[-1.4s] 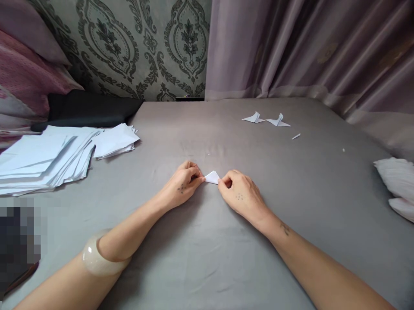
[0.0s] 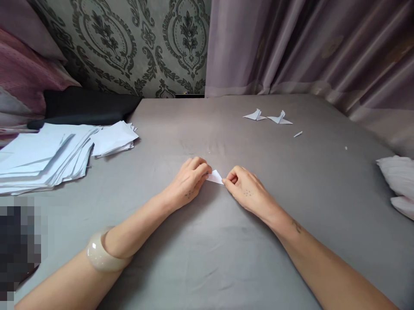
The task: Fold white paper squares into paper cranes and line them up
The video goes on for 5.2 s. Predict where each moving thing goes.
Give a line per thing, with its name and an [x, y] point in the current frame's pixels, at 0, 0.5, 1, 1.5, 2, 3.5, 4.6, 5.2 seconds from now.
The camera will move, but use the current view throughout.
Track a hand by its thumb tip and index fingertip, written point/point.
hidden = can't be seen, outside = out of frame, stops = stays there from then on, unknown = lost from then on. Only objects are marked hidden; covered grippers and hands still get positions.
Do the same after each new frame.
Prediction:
white paper square: [215, 177] [215, 176] [212, 177] [211, 176] [211, 178] [208, 178] [212, 172] [205, 173]
left hand: [205, 175]/[211, 175] [208, 186]/[213, 189] [195, 192]/[198, 201] [208, 180]/[205, 173] [208, 173]/[206, 176] [215, 177]/[223, 178] [203, 169]/[199, 168] [202, 169]/[197, 163]
right hand: [227, 180]/[229, 183] [223, 190]/[214, 186] [218, 194]/[218, 189] [218, 183]/[219, 184] [210, 185]/[214, 177] [209, 186]/[209, 176] [226, 180]/[223, 157] [225, 177]/[221, 161]

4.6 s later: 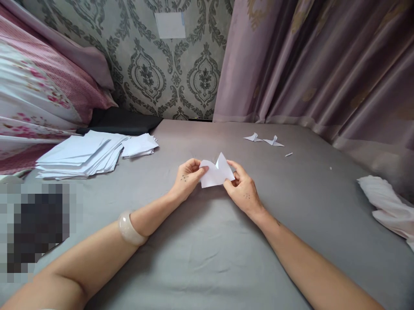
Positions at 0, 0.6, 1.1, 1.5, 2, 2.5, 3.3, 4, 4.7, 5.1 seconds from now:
white paper square: [217, 173] [211, 175] [207, 178] [204, 180] [203, 176] [205, 178] stops
left hand: [211, 168]/[207, 169] [210, 170]/[205, 167] [204, 166]/[200, 168] [197, 169]/[196, 165] [218, 195]/[210, 194] [205, 199]/[206, 202] [207, 193]/[206, 199] [208, 184]/[205, 191] stops
right hand: [227, 181]/[226, 163] [227, 178]/[224, 167] [222, 186]/[216, 177] [220, 186]/[213, 182] [221, 187]/[214, 187] [226, 190]/[221, 193] [221, 193]/[220, 195] [222, 188]/[220, 192] [221, 189]/[222, 192] [225, 188]/[226, 191]

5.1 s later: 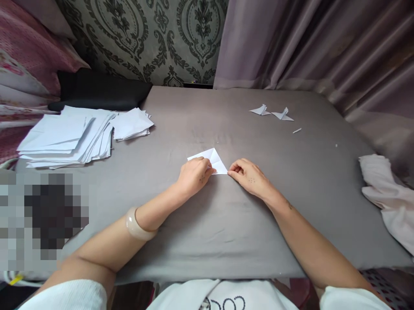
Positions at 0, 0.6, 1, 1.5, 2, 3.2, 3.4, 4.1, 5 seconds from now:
white paper square: [212, 161] [211, 162] [212, 161] [212, 162] [213, 159] [226, 159] [225, 157] stops
left hand: [213, 170]/[209, 171] [208, 169]/[207, 167] [205, 168]/[206, 167] [205, 170]/[207, 168] [207, 172]/[211, 174] [215, 173]/[214, 176] [214, 171]/[214, 175] [212, 171]/[211, 173] [200, 170]/[205, 168]
right hand: [231, 172]/[231, 174] [218, 184]/[213, 176] [214, 185]/[210, 173] [214, 185]/[209, 173] [224, 177]/[222, 165] [225, 176]/[222, 175] [226, 172]/[224, 175] [225, 165]/[226, 169] [224, 165]/[226, 166]

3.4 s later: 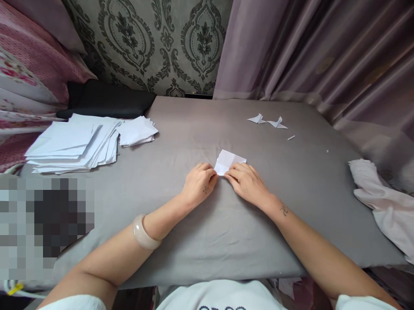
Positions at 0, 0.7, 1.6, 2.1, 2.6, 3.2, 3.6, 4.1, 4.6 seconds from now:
left hand: [216, 175]/[216, 179] [214, 175]/[213, 177] [203, 175]/[207, 173] [215, 180]/[223, 181] [215, 182]/[223, 180] [214, 182]/[226, 176] [212, 183]/[227, 177] [212, 182]/[226, 175] [219, 183]/[224, 180]
right hand: [228, 176]/[225, 179] [227, 169]/[227, 173] [226, 169]/[227, 171] [229, 172]/[226, 168] [240, 171]/[233, 171] [244, 173]/[247, 166] [234, 176]/[231, 172] stops

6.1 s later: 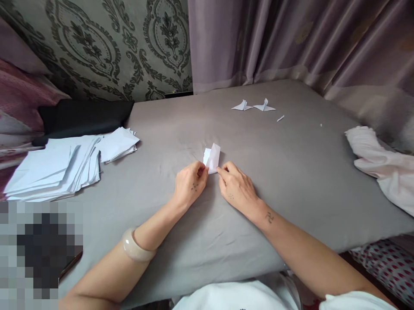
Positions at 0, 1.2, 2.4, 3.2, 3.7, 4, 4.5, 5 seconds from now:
white paper square: [212, 158] [215, 158] [209, 160] [211, 176] [211, 187] [210, 187] [219, 173] [218, 176]
left hand: [206, 169]/[205, 173] [207, 180]/[216, 173] [210, 171]/[208, 175] [204, 172]/[206, 175] [201, 173]/[208, 175] [200, 171]/[199, 177] [205, 176]/[205, 157] [208, 173]/[210, 167]
right hand: [223, 175]/[216, 173] [223, 173]/[219, 171] [228, 171]/[216, 171] [221, 177]/[219, 172] [217, 191]/[216, 170] [222, 179]/[216, 158] [232, 169]/[231, 150] [229, 172]/[225, 158]

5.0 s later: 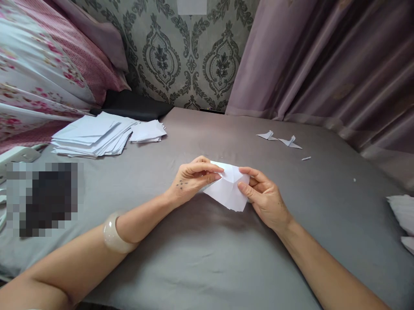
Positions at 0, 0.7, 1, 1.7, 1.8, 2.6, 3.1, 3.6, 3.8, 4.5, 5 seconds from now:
white paper square: [228, 185] [228, 192] [231, 193] [228, 205] [229, 206] [230, 204] [228, 202] [232, 205] [233, 201] [232, 198] [235, 203]
left hand: [220, 177]/[224, 172] [220, 176]/[223, 178] [221, 177]/[224, 179] [227, 190]/[227, 190] [226, 191]/[227, 191] [230, 196]/[229, 190] [226, 191]/[228, 193] [232, 199]/[230, 193] [232, 197]/[226, 194] [229, 188]/[218, 190] [231, 186]/[228, 186]
right hand: [241, 185]/[241, 170] [239, 184]/[236, 175] [240, 179]/[240, 175] [233, 191]/[230, 193] [234, 192]/[231, 194] [236, 190]/[234, 193] [236, 195]/[230, 192] [242, 193]/[239, 197] [246, 189]/[243, 194] [238, 187]/[237, 195] [239, 181]/[234, 194]

